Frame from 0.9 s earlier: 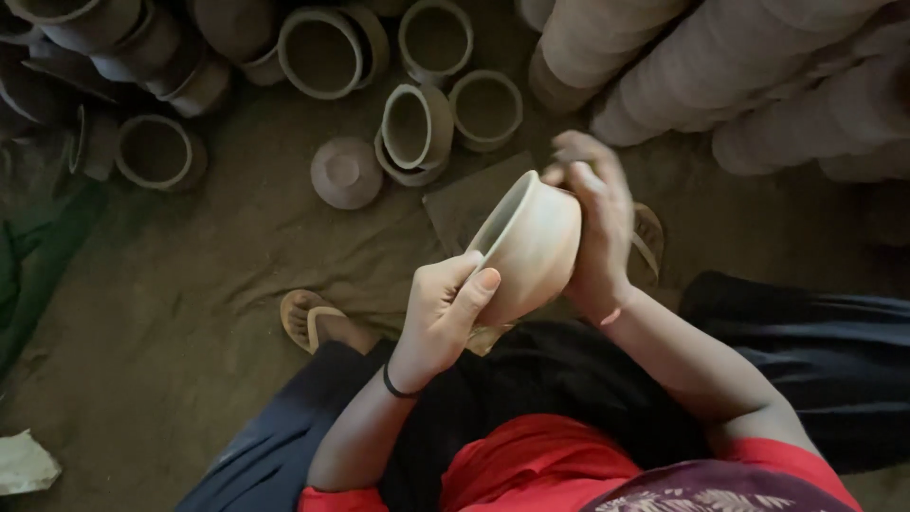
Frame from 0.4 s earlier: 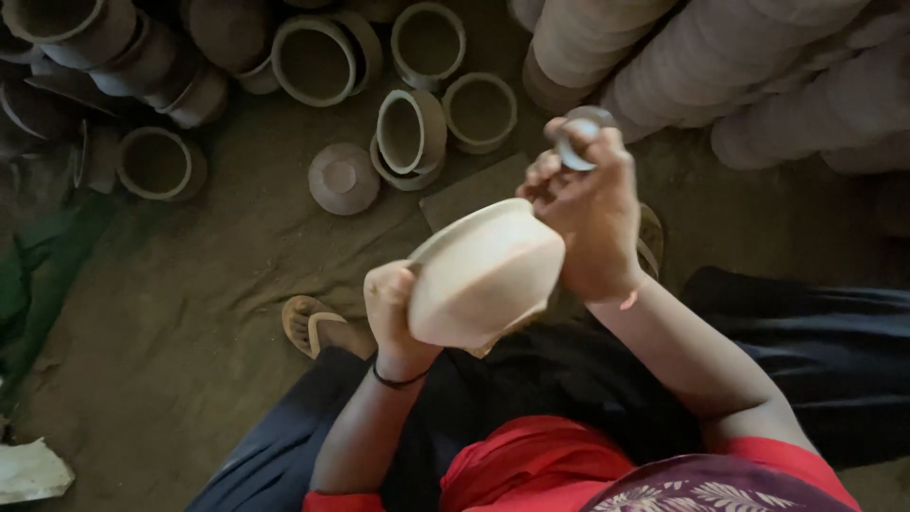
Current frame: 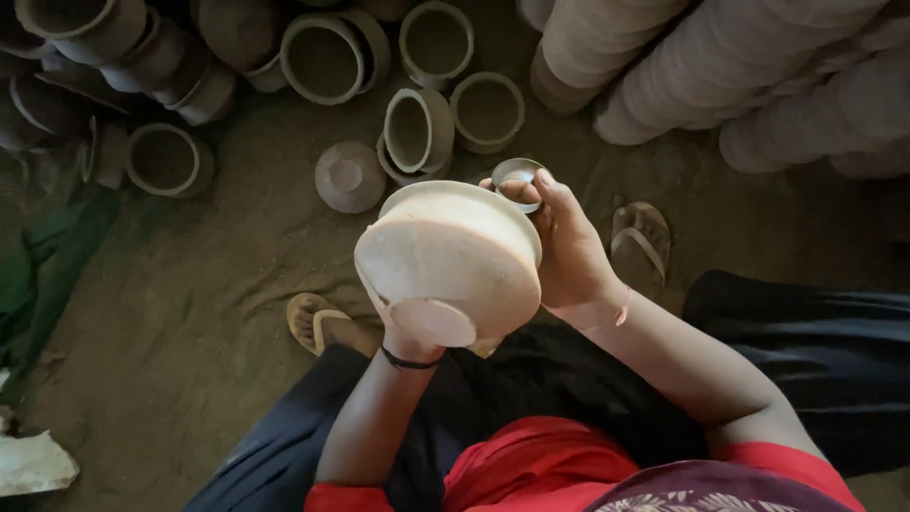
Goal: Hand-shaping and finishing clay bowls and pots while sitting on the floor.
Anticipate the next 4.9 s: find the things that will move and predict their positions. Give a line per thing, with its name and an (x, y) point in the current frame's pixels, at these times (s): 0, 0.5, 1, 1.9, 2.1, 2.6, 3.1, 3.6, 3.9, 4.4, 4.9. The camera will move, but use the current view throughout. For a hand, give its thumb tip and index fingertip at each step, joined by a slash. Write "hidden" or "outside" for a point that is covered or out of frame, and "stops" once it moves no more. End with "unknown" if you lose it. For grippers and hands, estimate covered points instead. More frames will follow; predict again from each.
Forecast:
pale unfired clay bowl: (449, 265) (501, 245) (502, 249) (462, 233) (473, 236) (486, 239) (487, 235) (475, 239) (485, 243) (502, 244) (485, 240)
metal ring scraper: (519, 185) (582, 192) (516, 286) (529, 300) (520, 294) (510, 264) (510, 276) (517, 283) (520, 290) (530, 238) (538, 257)
left hand: (380, 224)/(443, 200) (445, 238)/(448, 274) (469, 263)/(481, 297) (417, 243)/(420, 282) (437, 247)/(438, 281) (451, 237)/(455, 266) (423, 223)/(451, 258) (401, 215)/(443, 227) (409, 212)/(455, 212) (436, 224)/(478, 232) (431, 246)/(473, 231)
right hand: (550, 170)/(508, 184) (576, 180)/(568, 149) (483, 291)/(512, 231) (494, 308)/(509, 252) (486, 304)/(510, 243) (491, 275)/(496, 222) (480, 282)/(509, 222) (492, 285)/(508, 232) (483, 298)/(513, 243) (500, 253)/(522, 189) (498, 278)/(531, 232)

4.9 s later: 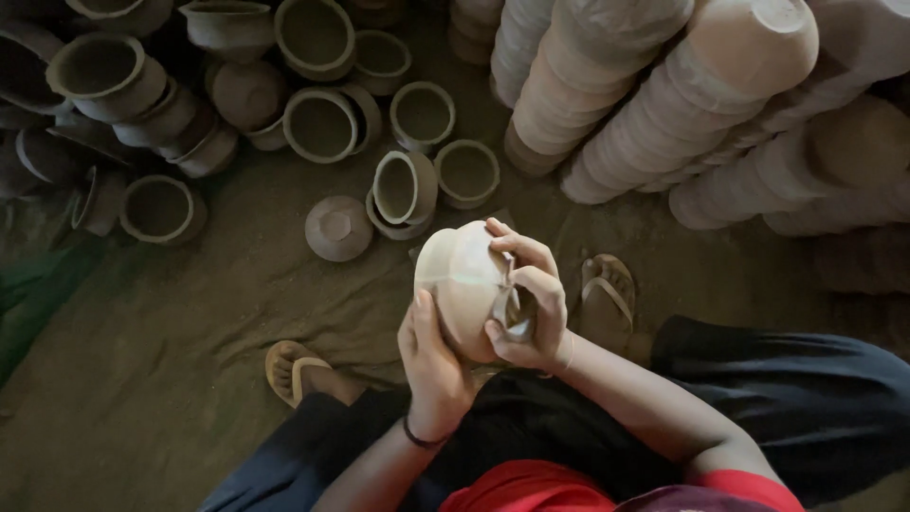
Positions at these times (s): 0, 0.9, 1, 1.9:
pale unfired clay bowl: (466, 289) (459, 305) (464, 318) (463, 299)
metal ring scraper: (513, 303) (534, 322) (541, 323) (505, 254)
left hand: (417, 294)/(455, 281) (439, 353)/(481, 282) (478, 386)/(503, 318) (456, 313)/(474, 284)
right hand: (479, 322)/(507, 281) (505, 348)/(501, 317) (515, 350)/(504, 314) (484, 268)/(487, 233)

